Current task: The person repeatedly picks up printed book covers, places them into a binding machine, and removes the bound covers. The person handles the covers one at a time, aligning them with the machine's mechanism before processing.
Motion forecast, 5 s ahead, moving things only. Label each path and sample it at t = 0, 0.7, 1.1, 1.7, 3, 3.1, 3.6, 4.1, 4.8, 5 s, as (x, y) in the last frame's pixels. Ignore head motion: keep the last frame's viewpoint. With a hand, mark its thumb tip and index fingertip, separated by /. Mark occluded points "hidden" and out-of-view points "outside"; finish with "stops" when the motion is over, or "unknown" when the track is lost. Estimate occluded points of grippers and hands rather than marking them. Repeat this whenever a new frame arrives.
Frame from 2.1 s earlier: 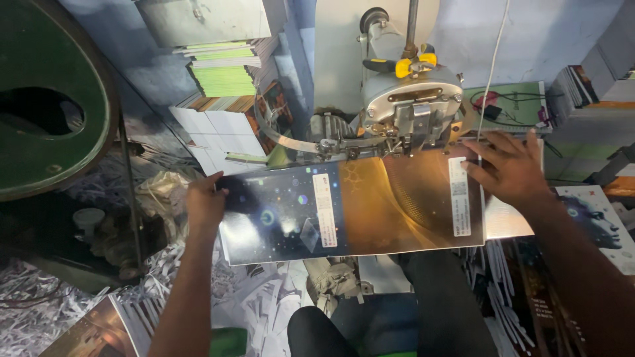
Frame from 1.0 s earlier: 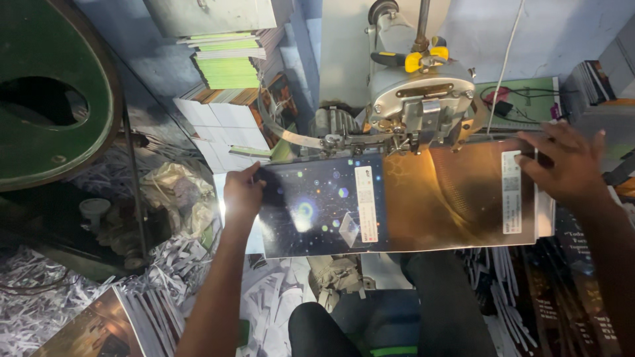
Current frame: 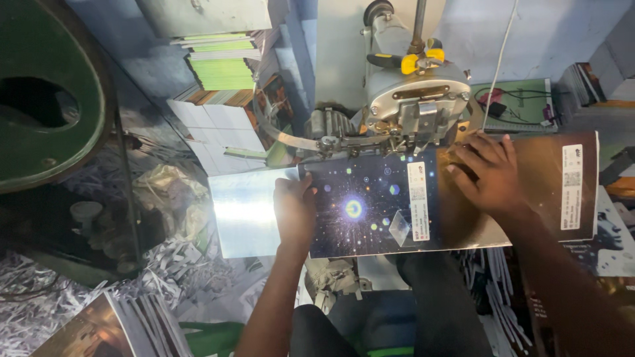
blue and brown printed book cover: (442, 197) (487, 191) (509, 193) (536, 191) (597, 198) (613, 203) outside outside outside (610, 273)
left hand: (308, 190)/(309, 178) (342, 193)/(341, 170) (357, 195)/(359, 170) (387, 202)/(392, 173) (396, 214)/(400, 183) (396, 214)/(400, 182) (398, 217)/(398, 180) (401, 221)/(401, 183) (399, 223)/(398, 186) (384, 218)/(383, 187)
right hand: (451, 172)/(456, 149) (426, 175)/(430, 147) (444, 174)/(451, 150) (432, 175)/(437, 146) (597, 179)/(588, 149) (612, 187)/(607, 160) outside outside (571, 247)/(591, 215) (570, 225)/(589, 192)

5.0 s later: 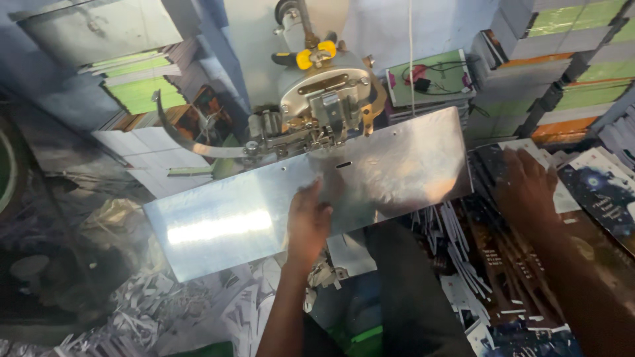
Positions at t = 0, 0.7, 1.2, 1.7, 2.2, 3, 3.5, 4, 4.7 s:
left hand: (327, 212)/(319, 182) (258, 227)/(224, 210) (259, 229)/(229, 212) (254, 240)/(234, 223) (188, 329)/(167, 315) outside outside outside outside
right hand: (499, 185)/(509, 151) (319, 207)/(304, 185) (247, 209)/(224, 188) (221, 200)/(219, 176) (221, 200)/(222, 177) (223, 200)/(221, 176) (225, 199)/(221, 174) (181, 302)/(183, 286) (180, 350)/(179, 335)

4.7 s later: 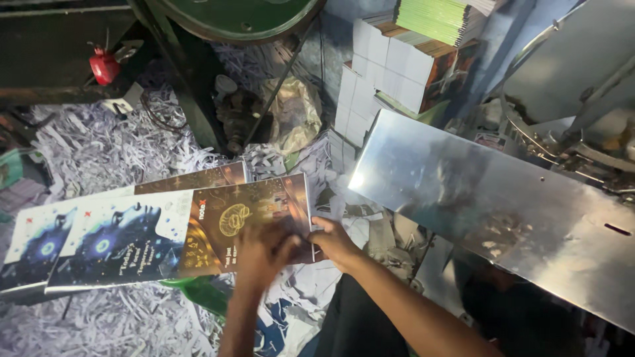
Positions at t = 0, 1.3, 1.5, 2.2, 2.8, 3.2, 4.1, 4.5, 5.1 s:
blue and brown printed book cover: (187, 233) (197, 219) (213, 225) (255, 233) (268, 223) (280, 209) (313, 190) (339, 108) (420, 83)
left hand: (294, 240)/(285, 225) (276, 195)/(268, 184) (272, 199)/(271, 188) (168, 195)/(164, 183) (103, 229)/(119, 224) (97, 198)/(100, 184) (66, 120)/(69, 108) (116, 21)/(115, 9) (240, 33)/(247, 16)
right hand: (306, 235)/(305, 221) (314, 253)/(308, 251) (332, 259)/(325, 263) (376, 267)/(368, 268) (385, 255)/(377, 258) (425, 222)/(396, 231) (454, 226)/(441, 230) (463, 195)/(455, 207) (493, 180)/(483, 186)

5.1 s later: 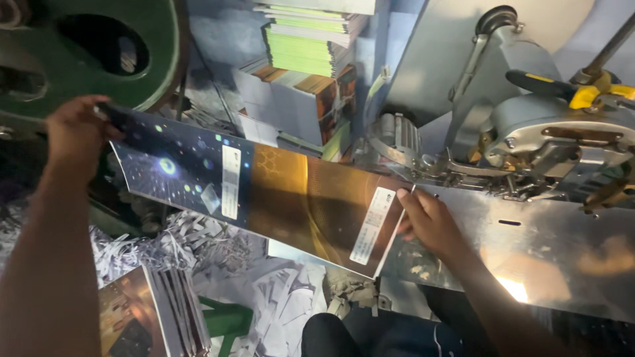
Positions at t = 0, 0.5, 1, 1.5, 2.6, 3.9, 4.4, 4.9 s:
blue and brown printed book cover: (253, 188) (302, 211) (336, 216) (365, 217) (380, 222) (466, 236) (480, 236) (507, 242)
left hand: (104, 125)/(106, 105) (184, 151)/(189, 137) (213, 160)/(215, 141) (235, 163)/(243, 146) (243, 170)/(254, 151) (318, 177)/(328, 159) (330, 180)/(335, 160) (349, 182)/(350, 174)
right hand: (399, 198)/(395, 204) (439, 200)/(452, 215) (476, 200)/(487, 216) (507, 205)/(530, 216) (529, 216)/(537, 191) (633, 227)/outside outside (554, 217)/(563, 196)

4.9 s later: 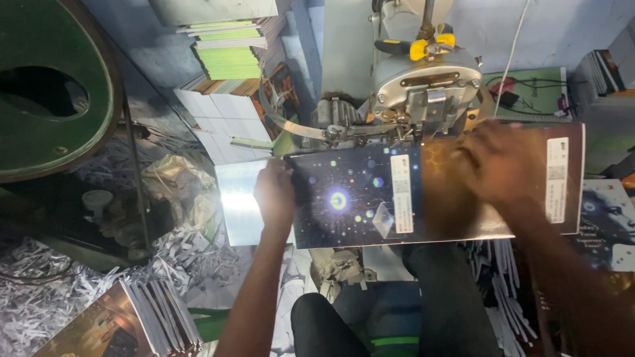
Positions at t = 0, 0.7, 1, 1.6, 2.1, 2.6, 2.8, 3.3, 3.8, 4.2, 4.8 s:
blue and brown printed book cover: (427, 190) (447, 189) (477, 186) (500, 184) (534, 178) (546, 175) (550, 180) (566, 183) outside outside outside
left hand: (282, 170)/(282, 163) (309, 182)/(311, 165) (341, 181)/(342, 162) (358, 180)/(360, 162) (387, 188)/(390, 161) (390, 188)/(395, 162) (390, 189)/(395, 163) (387, 189)/(394, 169) (392, 192)/(395, 170) (393, 196)/(394, 172) (393, 200)/(393, 172)
right hand: (461, 158)/(467, 138) (432, 163)/(442, 130) (427, 169)/(440, 136) (441, 168)/(458, 135) (434, 172)/(445, 134) (447, 171)/(454, 135) (478, 171)/(474, 130) (556, 163)/(544, 125) outside outside (572, 258)/(571, 237)

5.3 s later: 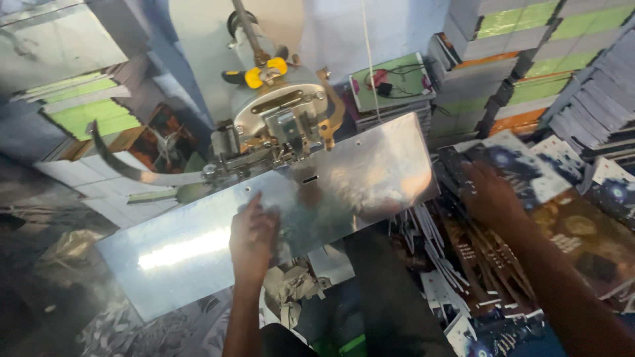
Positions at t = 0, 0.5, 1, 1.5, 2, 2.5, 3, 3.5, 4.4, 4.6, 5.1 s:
blue and brown printed book cover: (546, 203) (448, 232) (448, 232) (448, 232) hidden hidden hidden hidden hidden hidden hidden
left hand: (266, 220)/(259, 197) (219, 251)/(190, 230) (196, 262)/(180, 238) (214, 260)/(183, 241) (199, 287)/(175, 258) outside outside outside outside outside outside
right hand: (461, 191)/(465, 163) (367, 196)/(362, 173) (261, 231)/(246, 211) (177, 228)/(161, 203) (173, 231)/(167, 198) (169, 232)/(162, 205) (171, 234)/(164, 205) (168, 243)/(155, 214) outside outside outside/(162, 348)

